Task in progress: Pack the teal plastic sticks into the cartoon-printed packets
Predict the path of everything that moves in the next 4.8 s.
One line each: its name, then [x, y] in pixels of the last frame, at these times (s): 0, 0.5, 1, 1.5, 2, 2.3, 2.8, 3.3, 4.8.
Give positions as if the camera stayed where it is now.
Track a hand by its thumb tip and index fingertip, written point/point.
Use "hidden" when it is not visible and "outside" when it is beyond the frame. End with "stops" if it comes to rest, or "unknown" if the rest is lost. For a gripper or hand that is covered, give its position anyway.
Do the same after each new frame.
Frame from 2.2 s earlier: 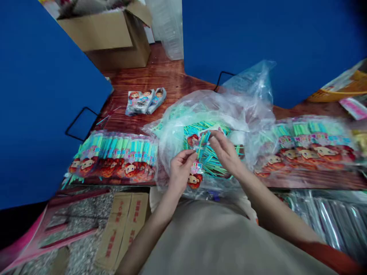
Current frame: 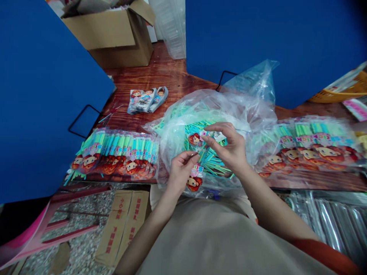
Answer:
cartoon-printed packet: [197, 172] [197, 172] [198, 175] [207, 188] [243, 163] [234, 191] [219, 190] [215, 193] [210, 189]
bunch of teal plastic sticks: [202, 157] [201, 160] [202, 166] [211, 177] [250, 155] [239, 179] [221, 180] [218, 182] [212, 176]
left hand: [200, 156]/[198, 155] [200, 155]/[198, 156] [204, 159]/[202, 157] [211, 172]/[208, 170] [200, 173]/[199, 162] [243, 194]/[232, 186] [228, 192]/[215, 191] [223, 191]/[212, 190] [218, 191]/[209, 184]
right hand: [204, 138]/[206, 134] [206, 146]/[199, 139] [204, 157]/[211, 151] [212, 170]/[217, 168] [261, 157]/[263, 159] [252, 168]/[251, 166] [229, 182]/[228, 176] [221, 180]/[221, 174] [214, 185]/[214, 155]

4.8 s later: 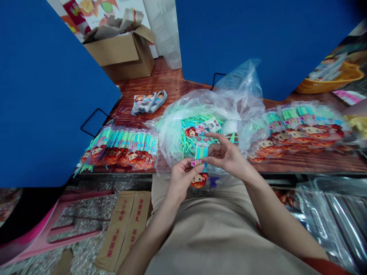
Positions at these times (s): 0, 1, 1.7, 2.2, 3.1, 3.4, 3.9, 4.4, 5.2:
cartoon-printed packet: [200, 166] [192, 154] [189, 150] [191, 149] [192, 149] [192, 149] [192, 149] [126, 141] [124, 139]
bunch of teal plastic sticks: [201, 154] [193, 147] [191, 145] [193, 144] [195, 144] [195, 143] [194, 145] [127, 134] hidden
left hand: [206, 165]/[200, 164] [199, 152]/[197, 153] [196, 150]/[195, 151] [194, 147]/[192, 150] [195, 148]/[192, 151] [195, 147]/[192, 151] [197, 148]/[193, 152] [128, 136]/[125, 136] [167, 133]/[169, 129]
right hand: [203, 160]/[203, 137] [197, 149]/[199, 131] [195, 147]/[197, 128] [196, 145]/[199, 127] [196, 145]/[198, 128] [194, 145]/[197, 127] [193, 143]/[196, 127] [201, 125]/[201, 121] [210, 120]/[212, 122]

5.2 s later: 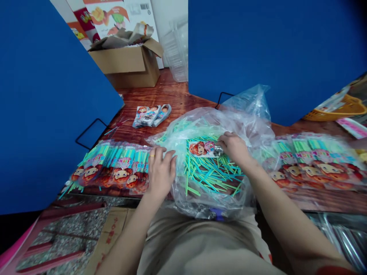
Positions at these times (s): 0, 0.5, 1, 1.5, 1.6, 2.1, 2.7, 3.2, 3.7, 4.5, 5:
cartoon-printed packet: [206, 148] [205, 157] [178, 180] [180, 182] [182, 182] [182, 181] [183, 181] [191, 182] [193, 183] [200, 185] [201, 179]
bunch of teal plastic sticks: hidden hidden hidden hidden hidden hidden [207, 154] [220, 148] [223, 149] [217, 144] [212, 149]
left hand: [174, 158]/[176, 153] [207, 158]/[207, 160] [183, 163]/[180, 169] [181, 165]/[178, 172] [182, 166]/[181, 173] [182, 166]/[179, 171] [182, 167]/[180, 171] [191, 166]/[188, 171] [194, 168]/[192, 173] [203, 171]/[201, 175] [202, 166]/[201, 166]
right hand: [217, 142]/[219, 144] [212, 154]/[213, 149] [212, 161]/[214, 165] [204, 166]/[206, 160] [205, 166]/[206, 159] [205, 163]/[204, 161] [203, 158]/[206, 160] [215, 149]/[210, 153] [219, 147]/[212, 150] [214, 141]/[212, 142] [208, 147]/[202, 150]

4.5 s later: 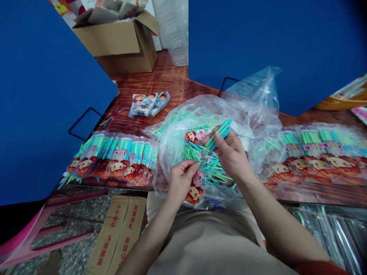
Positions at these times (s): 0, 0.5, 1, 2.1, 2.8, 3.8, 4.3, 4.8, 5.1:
cartoon-printed packet: [198, 179] [199, 172] [200, 173] [197, 175] [195, 180] [201, 177] [202, 177] [143, 165] [122, 160]
bunch of teal plastic sticks: [218, 136] [211, 141] [205, 153] [199, 164] [199, 168] [203, 165] [204, 162] hidden hidden
left hand: [201, 164]/[199, 168] [200, 159]/[199, 159] [201, 157]/[199, 156] [197, 157]/[198, 159] [198, 159]/[199, 160] [210, 167]/[201, 170] [204, 164]/[201, 168] unknown
right hand: [214, 133]/[212, 133] [207, 140]/[201, 142] [204, 141]/[202, 143] [219, 137]/[208, 142] [200, 158]/[201, 158] [202, 163]/[203, 141] [207, 150]/[206, 141] [211, 142]/[210, 140] [208, 136]/[211, 127]

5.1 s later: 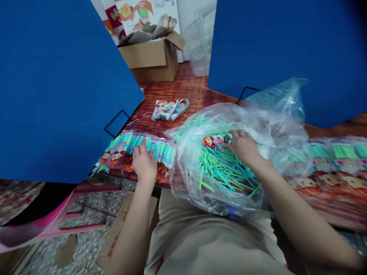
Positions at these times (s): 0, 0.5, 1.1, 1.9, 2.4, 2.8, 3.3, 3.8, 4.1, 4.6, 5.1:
cartoon-printed packet: [218, 141] [221, 141] [227, 140] [200, 144] [190, 162] [199, 166] [198, 171] [200, 171] [201, 174] [207, 181] [211, 180]
left hand: [150, 151]/[146, 142] [171, 149]/[171, 146] [215, 148]/[217, 138] [200, 134]/[200, 136] [194, 148]/[186, 150] [203, 152]/[194, 153] [202, 153]/[194, 158] [203, 154]/[196, 157] [205, 156]/[199, 159] [212, 158]/[205, 165] [217, 161]/[212, 167]
right hand: [226, 141]/[230, 133] [235, 138]/[235, 127] [250, 130]/[243, 129] [234, 129]/[237, 135] [228, 165]/[227, 161] [228, 166]/[226, 161] [229, 165]/[230, 166] [231, 155]/[230, 159] [233, 153]/[228, 158] [233, 149]/[234, 149] [235, 145]/[238, 145]

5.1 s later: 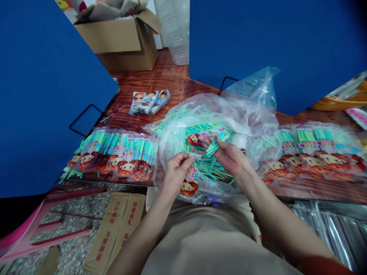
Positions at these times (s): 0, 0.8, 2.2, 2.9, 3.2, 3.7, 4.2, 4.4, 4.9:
cartoon-printed packet: [190, 176] [198, 180] [200, 177] [198, 176] [198, 176] [198, 176] [198, 174] stops
bunch of teal plastic sticks: [218, 143] [226, 126] [222, 133] [229, 131] [232, 132] [230, 133] [220, 135] [214, 140] [209, 142]
left hand: [196, 156]/[192, 162] [208, 158]/[204, 167] [209, 155]/[205, 162] [207, 154]/[204, 160] [208, 154]/[204, 160] [208, 155]/[205, 159] [207, 153]/[204, 158] [207, 153]/[203, 155] [207, 154]/[203, 155]
right hand: [214, 138]/[217, 137] [222, 123]/[222, 123] [217, 134]/[216, 133] [225, 130]/[225, 130] [229, 130]/[228, 129] [226, 131]/[225, 130] [216, 133]/[212, 136] [211, 138]/[206, 140] [210, 135]/[208, 136]

